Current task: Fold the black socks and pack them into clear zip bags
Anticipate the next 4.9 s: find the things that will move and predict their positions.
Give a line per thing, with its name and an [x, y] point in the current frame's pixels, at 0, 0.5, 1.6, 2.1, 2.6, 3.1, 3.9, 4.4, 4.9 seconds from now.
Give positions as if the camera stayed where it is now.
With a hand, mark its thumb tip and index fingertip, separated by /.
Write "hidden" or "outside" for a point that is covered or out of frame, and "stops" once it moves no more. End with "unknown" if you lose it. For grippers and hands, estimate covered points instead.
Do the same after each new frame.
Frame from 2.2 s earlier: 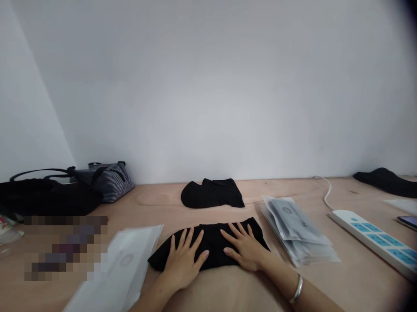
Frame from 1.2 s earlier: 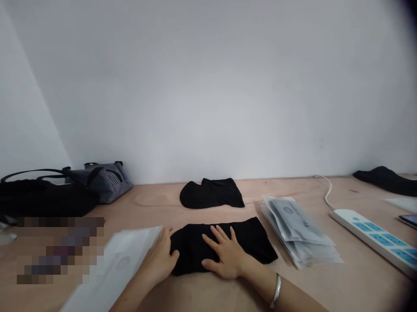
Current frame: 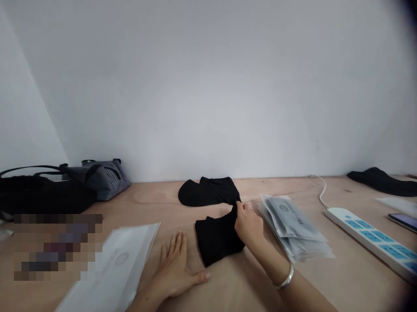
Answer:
black sock: [220, 237] [210, 239] [214, 252] [213, 251] [226, 239] [228, 241] [233, 230] [226, 243] [222, 251]
clear zip bag with logo: [115, 265] [115, 265] [115, 265] [115, 265] [114, 269] [114, 270] [191, 252] [191, 252] [188, 249]
left hand: [204, 276]/[184, 236] [202, 278]/[187, 231] [200, 241]/[199, 222] [205, 251]/[211, 235] [153, 243]/[139, 249] [151, 246]/[135, 253] [208, 233]/[209, 242] [206, 234]/[208, 242] [209, 229]/[211, 239]
right hand: [243, 218]/[237, 207] [193, 253]/[191, 228] [230, 239]/[224, 231] [220, 259]/[209, 242] [223, 246]/[223, 228] [226, 276]/[220, 230] [228, 235]/[224, 221] [218, 253]/[212, 239] [207, 254]/[202, 231]

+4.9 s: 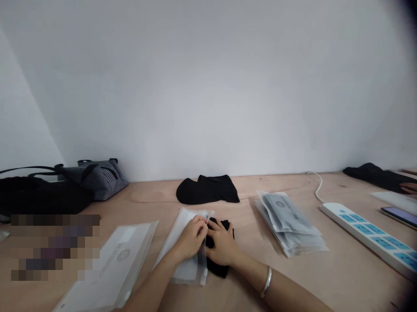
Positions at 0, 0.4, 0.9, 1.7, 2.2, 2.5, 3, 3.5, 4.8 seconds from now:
black sock: [219, 247] [217, 264] [214, 255] [211, 251] [213, 246] [211, 242] [208, 239] [209, 237] [213, 241]
clear zip bag with logo: [184, 245] [204, 232] [201, 231] [205, 234] [207, 233] [209, 236] [209, 237] [211, 236] [212, 239]
left hand: [206, 226]/[208, 235] [220, 239]/[223, 243] [212, 270]/[217, 242] [203, 266]/[214, 246] [202, 258]/[210, 246] [198, 249]/[207, 246] [175, 254]/[185, 249] [181, 253]/[181, 264] [192, 257]/[195, 266]
right hand: [204, 250]/[199, 228] [222, 294]/[216, 245] [224, 271]/[212, 239] [228, 258]/[217, 242] [231, 255]/[219, 244] [229, 245]/[224, 248] [192, 262]/[192, 254] [206, 258]/[210, 264] [248, 256]/[250, 260]

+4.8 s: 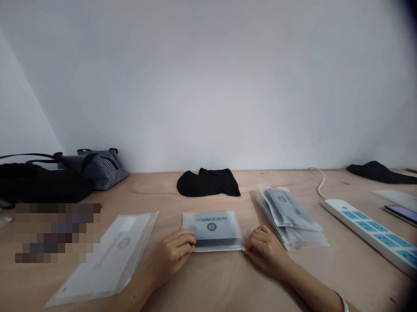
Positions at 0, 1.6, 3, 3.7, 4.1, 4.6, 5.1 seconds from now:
black sock: [214, 232] [281, 204] [288, 203] stops
black sock: [208, 183] [208, 183] [206, 230] [211, 247] [209, 249] [201, 249] [208, 258]
clear zip bag with logo: [212, 231] [281, 203] [289, 203] stops
left hand: [192, 247]/[195, 256] [195, 240]/[193, 223] [196, 243]/[198, 236] [216, 233]/[209, 214] [202, 244]/[197, 220] [175, 302]/[187, 266] [161, 267]/[168, 269]
right hand: [247, 248]/[249, 252] [263, 201]/[267, 197] [226, 227]/[229, 227] [221, 218]/[224, 206] [219, 227]/[220, 209] [242, 280]/[241, 259] [282, 273]/[257, 263]

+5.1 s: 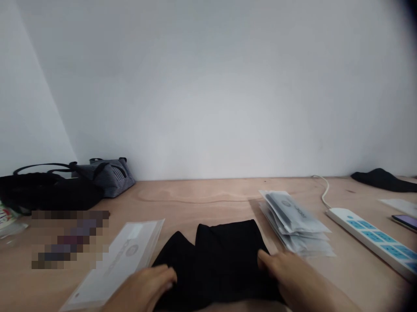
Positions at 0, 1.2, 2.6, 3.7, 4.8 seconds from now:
black sock: [216, 264] [212, 243] [219, 233] [210, 228] [215, 237]
left hand: [171, 274]/[177, 276] [176, 237]/[184, 223] [215, 250]/[222, 234] [204, 272]/[187, 230] [205, 252]/[203, 233]
right hand: [288, 282]/[263, 272] [206, 247]/[204, 229] [239, 234]/[243, 211] [210, 250]/[199, 218] [233, 237]/[226, 230]

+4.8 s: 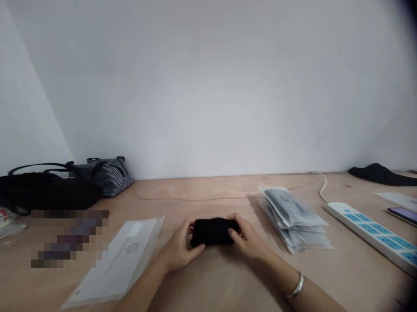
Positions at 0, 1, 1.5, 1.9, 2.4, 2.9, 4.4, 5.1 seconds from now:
black sock: [214, 231] [230, 234] [234, 231] [230, 225] [231, 239] [215, 259] [213, 249] [212, 244]
clear zip bag with logo: [121, 259] [122, 260] [193, 248] [196, 249] [195, 248] [204, 226] [206, 228] [209, 233]
left hand: [205, 246]/[202, 228] [155, 238]/[150, 247] [208, 231]/[208, 238] [211, 233]/[213, 241] [210, 231]/[212, 239] [211, 236]/[214, 237] [207, 259]/[218, 245] [200, 256]/[209, 240]
right hand: [232, 231]/[226, 225] [226, 269]/[216, 230] [229, 258]/[222, 224] [224, 234]/[221, 219] [219, 249]/[212, 234] [220, 255]/[220, 238] [223, 252]/[219, 242] [230, 251]/[222, 249]

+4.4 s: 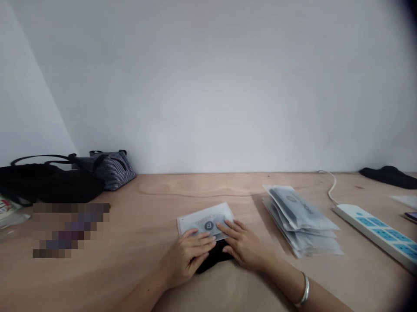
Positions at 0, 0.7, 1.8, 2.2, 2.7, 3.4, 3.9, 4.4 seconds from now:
black sock: [214, 249] [213, 243] [215, 233] [216, 237] [214, 236] [216, 233] [266, 181] [301, 205]
clear zip bag with logo: [207, 227] [210, 233] [215, 230] [216, 234] [214, 234] [216, 231] [266, 180] [301, 204]
left hand: [207, 260]/[220, 245] [200, 256]/[210, 240] [181, 253]/[187, 259] [178, 252]/[184, 258] [211, 244]/[211, 223] [199, 244]/[211, 236] [199, 235]/[192, 219] [198, 235]/[192, 218]
right hand: [225, 253]/[220, 241] [232, 252]/[223, 250] [192, 258]/[195, 261] [249, 255]/[252, 261] [217, 272]/[210, 225] [228, 256]/[211, 227] [268, 203]/[251, 186] [254, 206]/[253, 195]

